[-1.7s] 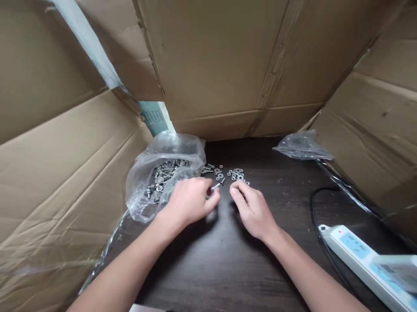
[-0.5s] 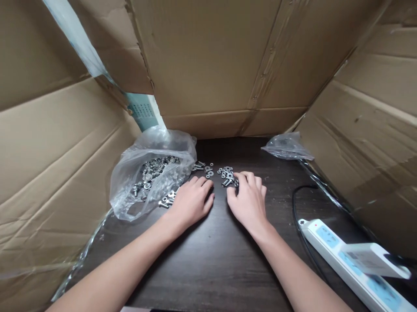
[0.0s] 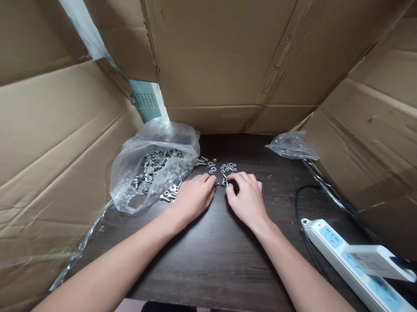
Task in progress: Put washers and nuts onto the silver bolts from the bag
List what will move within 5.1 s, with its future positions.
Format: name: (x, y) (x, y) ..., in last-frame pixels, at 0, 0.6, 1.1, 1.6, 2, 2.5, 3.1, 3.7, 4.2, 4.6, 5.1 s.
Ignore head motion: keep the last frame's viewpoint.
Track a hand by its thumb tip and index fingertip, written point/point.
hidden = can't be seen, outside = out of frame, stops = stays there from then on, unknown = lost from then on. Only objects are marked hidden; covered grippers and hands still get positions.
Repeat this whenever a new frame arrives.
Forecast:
small bunch of silver bolts: (223, 184) (224, 182) (221, 185) (222, 187) (220, 189) (219, 189) (218, 191) (218, 194) stops
left hand: (213, 187)/(212, 186) (212, 182)/(215, 174) (210, 184)/(221, 174) (209, 186)/(220, 170) (208, 186)/(220, 179) (210, 187)/(213, 183) (209, 188)/(210, 186) (209, 184)/(212, 182) (211, 185)/(217, 183) stops
right hand: (230, 184)/(225, 179) (225, 186)/(221, 182) (226, 189)/(220, 188) (227, 190)/(221, 184) (223, 192)/(217, 187) (223, 191)/(218, 188) (223, 190)/(217, 188) (225, 191)/(220, 191) (221, 189)/(219, 190) (221, 190)/(218, 191) (221, 191)/(218, 194)

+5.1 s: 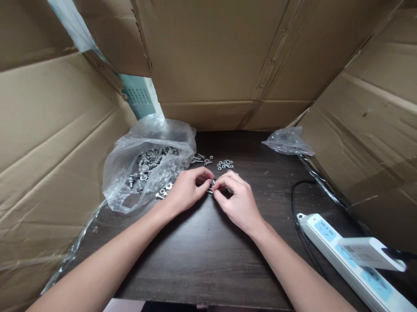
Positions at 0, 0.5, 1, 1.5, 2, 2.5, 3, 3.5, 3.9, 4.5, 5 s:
left hand: (210, 182)/(215, 181) (214, 183)/(217, 184) (211, 186)/(216, 185) (211, 189)/(224, 180) (211, 184)/(212, 180) (209, 185)/(213, 181) (209, 187)/(211, 182) (213, 186)/(214, 184) (213, 186)/(214, 184) (213, 185)/(214, 183) (215, 181)/(216, 177)
right hand: (217, 189)/(215, 192) (217, 188)/(214, 185) (216, 188)/(218, 187) (220, 183)/(224, 186) (225, 179)/(220, 175) (222, 181)/(218, 177) (220, 186)/(215, 184) (222, 181)/(220, 180) (221, 182)/(215, 178) stops

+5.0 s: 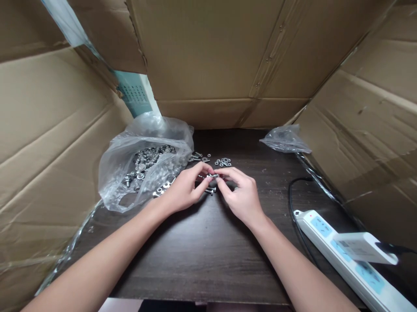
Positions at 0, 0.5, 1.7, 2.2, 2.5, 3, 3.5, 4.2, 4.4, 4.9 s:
silver nut: hidden hidden hidden hidden hidden hidden (217, 186) (216, 177) stops
right hand: (219, 177)/(212, 174) (216, 178)/(211, 175) (216, 177)/(212, 177) (217, 178)/(212, 172) (218, 175)/(219, 186) (211, 185)/(229, 203) (216, 184)/(229, 198) (218, 177)/(218, 184) (218, 176)/(218, 185) (217, 176)/(220, 189)

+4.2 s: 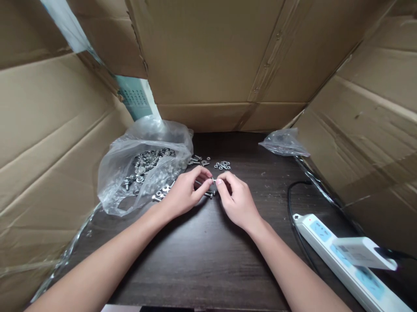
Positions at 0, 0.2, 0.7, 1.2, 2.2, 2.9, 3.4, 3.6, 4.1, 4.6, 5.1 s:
left hand: (213, 181)/(211, 179) (212, 183)/(211, 180) (213, 186)/(214, 182) (213, 186)/(217, 181) (214, 189)/(208, 192) (213, 189)/(208, 194) (214, 190)/(209, 194) (213, 190)/(208, 194) (213, 188)/(208, 193) (213, 189)/(207, 195) (212, 187)/(209, 191)
right hand: (218, 181)/(217, 188) (217, 180)/(218, 189) (216, 180)/(219, 193) (220, 182)/(223, 196) (217, 181)/(225, 198) (217, 181)/(225, 197) (219, 182)/(226, 197) (216, 181)/(225, 198) (217, 182)/(219, 193) stops

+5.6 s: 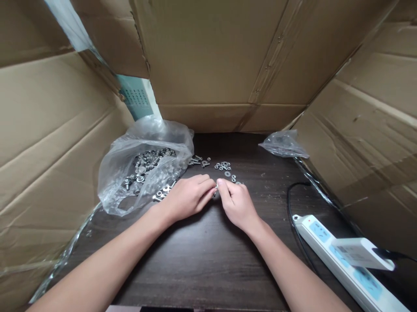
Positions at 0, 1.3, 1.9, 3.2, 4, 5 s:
left hand: (215, 190)/(209, 194) (215, 189)/(210, 194) (215, 189)/(209, 194) (214, 188)/(214, 189) (215, 189)/(217, 186) (215, 187)/(217, 184)

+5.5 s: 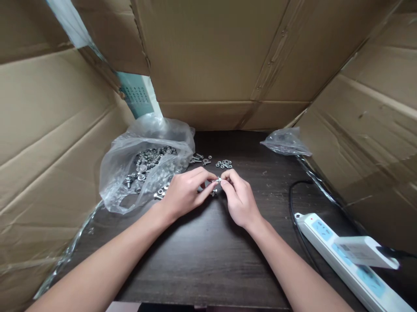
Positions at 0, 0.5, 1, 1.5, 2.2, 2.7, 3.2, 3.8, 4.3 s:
right hand: (223, 179)/(222, 186) (223, 177)/(230, 193) (222, 179)/(220, 187) (222, 177)/(229, 195) (224, 177)/(229, 193) (223, 179)/(223, 190) (223, 177)/(223, 190) (223, 181)/(223, 188) (223, 176)/(225, 192)

